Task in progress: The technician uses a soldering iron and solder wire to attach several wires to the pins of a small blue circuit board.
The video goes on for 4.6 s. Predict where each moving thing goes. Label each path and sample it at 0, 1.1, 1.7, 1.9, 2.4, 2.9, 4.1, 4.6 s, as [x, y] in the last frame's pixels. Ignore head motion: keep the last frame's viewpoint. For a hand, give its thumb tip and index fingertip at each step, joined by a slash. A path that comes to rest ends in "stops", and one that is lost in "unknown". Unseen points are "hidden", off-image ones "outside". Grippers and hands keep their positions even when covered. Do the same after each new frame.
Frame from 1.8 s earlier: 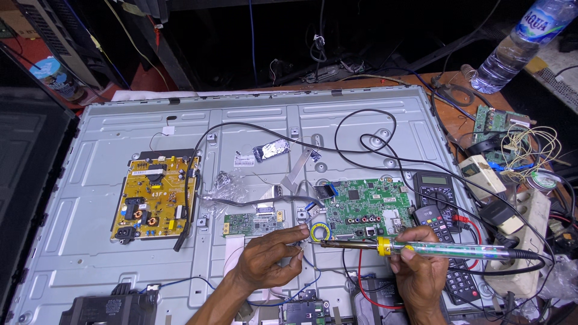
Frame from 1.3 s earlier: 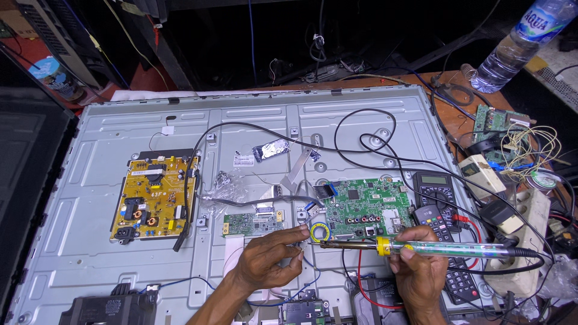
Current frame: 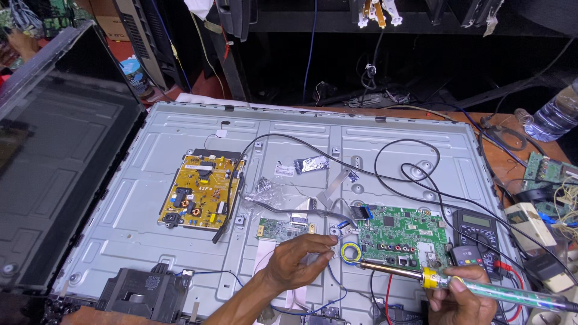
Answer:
soldering iron with yellow collar: [456, 284] [459, 301] [449, 311] [447, 312] [443, 310] [439, 307] stops
left hand: [330, 255]/[326, 249] [334, 247]/[330, 241] [346, 251]/[345, 242] [345, 255]/[344, 248] [345, 255]/[349, 249] [344, 253]/[348, 248] [343, 256]/[338, 250] [341, 258]/[337, 248]
right hand: [453, 280]/[450, 277] [451, 291]/[450, 292] [444, 302]/[440, 296] [444, 302]/[436, 297] [439, 300]/[430, 296] stops

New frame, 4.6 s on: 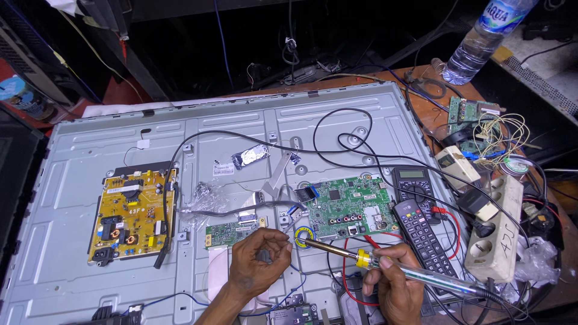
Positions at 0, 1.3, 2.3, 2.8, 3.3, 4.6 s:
left hand: [290, 248]/[284, 240] [289, 249]/[284, 241] [288, 247]/[284, 240] [267, 237]/[268, 227] [275, 258]/[273, 258] [280, 260]/[278, 260]

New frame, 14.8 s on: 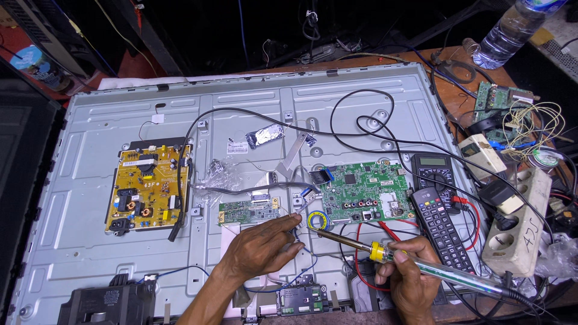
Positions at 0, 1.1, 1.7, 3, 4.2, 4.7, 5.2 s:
soldering iron with yellow collar: [402, 260] [394, 259] [396, 259] [410, 259] [407, 257] [408, 260] [427, 262]
yellow and blue solder wire spool: [317, 221] [317, 221] [317, 221] [317, 221] [317, 221] [317, 221] [323, 233]
small blue circuit board: hidden [288, 236] hidden [311, 220] [297, 231] [294, 225] [312, 225]
left hand: [300, 244]/[287, 243] [275, 227]/[283, 221] [290, 236]/[288, 224] [306, 229]/[310, 222] [302, 241]/[289, 228] [299, 229]/[291, 219] [324, 232]/[304, 226]
right hand: [399, 252]/[393, 249] [391, 254]/[387, 247] [393, 254]/[388, 247] [411, 256]/[409, 246] [407, 255]/[404, 246] [409, 256]/[407, 247] [431, 265]/[432, 252]

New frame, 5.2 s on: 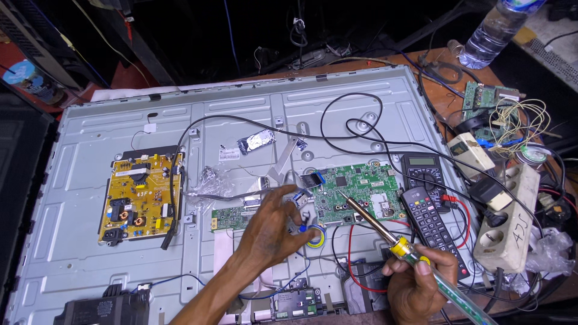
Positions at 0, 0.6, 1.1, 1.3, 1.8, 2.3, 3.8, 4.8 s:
soldering iron with yellow collar: [417, 262] [418, 265] [416, 266] [415, 266] [406, 266] stops
yellow and blue solder wire spool: [315, 237] [311, 240] [303, 224] stops
small blue circuit board: [303, 228] [318, 236] [310, 220] [310, 222] [309, 224] [311, 227] [314, 224] [309, 232]
left hand: [316, 236]/[297, 230] [325, 249]/[304, 235] [321, 230]/[294, 225] [324, 237]/[292, 225] [313, 249]/[303, 217] [313, 248]/[305, 222] [324, 254]/[326, 245] [306, 239]/[304, 227]
right hand: [422, 265]/[423, 252] [423, 268]/[424, 253] [420, 266]/[421, 254] [419, 266]/[420, 253] [409, 266]/[406, 254] [411, 265]/[407, 256] [411, 262]/[406, 253] [409, 261]/[404, 252]

